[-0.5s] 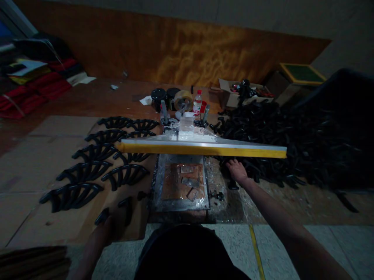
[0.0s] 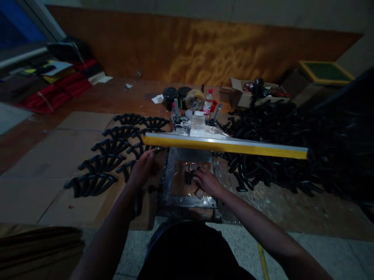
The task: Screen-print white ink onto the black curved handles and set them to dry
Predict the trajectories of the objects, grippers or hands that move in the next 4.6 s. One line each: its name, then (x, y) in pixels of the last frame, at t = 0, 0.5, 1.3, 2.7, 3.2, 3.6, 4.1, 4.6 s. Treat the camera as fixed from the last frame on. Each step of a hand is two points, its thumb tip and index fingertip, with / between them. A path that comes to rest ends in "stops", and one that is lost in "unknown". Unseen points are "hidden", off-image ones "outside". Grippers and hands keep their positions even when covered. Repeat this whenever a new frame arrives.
aluminium screen-printing frame: (210, 139) (202, 175) (197, 174) (207, 140) (207, 140) (207, 161) (198, 175) (198, 174)
small ink-covered squeegee: (198, 123) (198, 123) (191, 176) (196, 127) (196, 127) (196, 127) (191, 158) (190, 177)
black curved handle: (193, 174) hidden hidden hidden hidden (118, 208) stops
black curved handle: hidden hidden hidden (237, 165) (197, 174) hidden hidden hidden
left hand: (153, 153)/(158, 154) (166, 170)/(170, 166) (173, 180)/(172, 173) unknown
right hand: (195, 179)/(192, 175) (223, 156)/(223, 152) (197, 179)/(193, 177) (232, 176)/(228, 170) (205, 173)/(199, 169) unknown

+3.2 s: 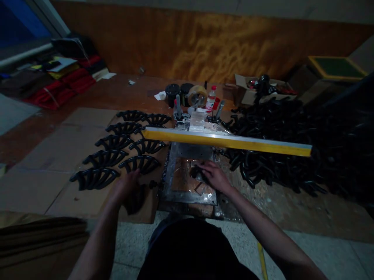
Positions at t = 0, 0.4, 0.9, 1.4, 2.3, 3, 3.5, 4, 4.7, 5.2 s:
aluminium screen-printing frame: (210, 136) (208, 158) (199, 172) (199, 171) (212, 137) (212, 137) (212, 137) (203, 169) (199, 171) (199, 171)
small ink-covered squeegee: (197, 121) (197, 121) (192, 155) (190, 173) (199, 120) (199, 120) (199, 120) (199, 120) (196, 173) (191, 151)
black curved handle: (198, 171) hidden hidden hidden (195, 168) hidden hidden (117, 201) stops
black curved handle: hidden hidden hidden hidden hidden (233, 162) (195, 169) hidden hidden hidden

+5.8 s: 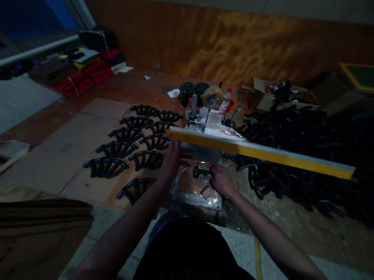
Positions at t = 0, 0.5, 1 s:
black curved handle: (202, 172) (120, 194) (123, 185)
left hand: (181, 144)/(187, 145) (130, 192)/(137, 194) (128, 194)/(130, 189)
right hand: (209, 175)/(210, 174) (153, 196)/(153, 194) (143, 202)/(144, 195)

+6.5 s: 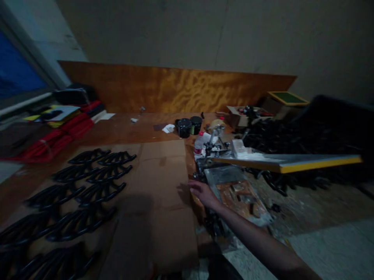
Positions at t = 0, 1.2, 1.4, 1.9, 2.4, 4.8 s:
aluminium screen-printing frame: (272, 160) (272, 160) (272, 160) (267, 162) (249, 195) (232, 163)
black curved handle: hidden (285, 186) (252, 191) (242, 192) hidden (193, 222)
right hand: (190, 190)/(187, 186) (276, 187)/(277, 184) (254, 192)/(253, 189) (241, 208)/(231, 195) (259, 167)/(255, 157) (271, 188)/(267, 182)

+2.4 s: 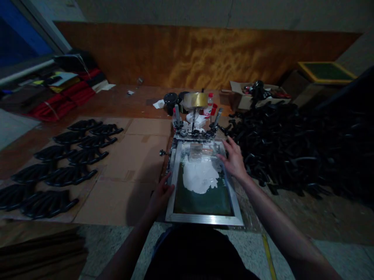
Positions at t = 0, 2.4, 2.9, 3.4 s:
aluminium screen-printing frame: (203, 180) (207, 147) (211, 144) (207, 178)
black curved handle: hidden (239, 171) (195, 178) hidden
left hand: (173, 185)/(170, 175) (145, 187)/(142, 192) (166, 142)/(174, 145) (171, 180)/(175, 177)
right hand: (219, 154)/(221, 143) (238, 180)/(238, 174) (195, 177)/(198, 179) unknown

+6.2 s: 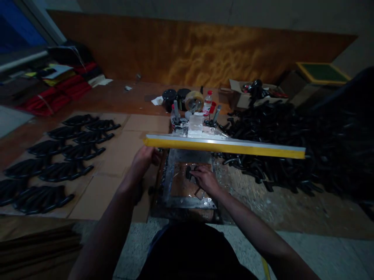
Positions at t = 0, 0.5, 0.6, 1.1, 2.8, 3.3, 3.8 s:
aluminium screen-printing frame: (209, 140) (202, 177) (199, 176) (199, 176) (208, 142) (208, 142) (202, 176)
small ink-covered squeegee: (196, 124) (196, 124) (196, 124) (194, 178) (197, 124) stops
black curved handle: (192, 173) hidden hidden hidden hidden hidden (123, 196)
black curved handle: hidden hidden hidden hidden (226, 162) (196, 176) hidden
left hand: (153, 145)/(160, 151) (169, 176)/(171, 170) (173, 181)/(170, 172) (173, 182)/(172, 175) unknown

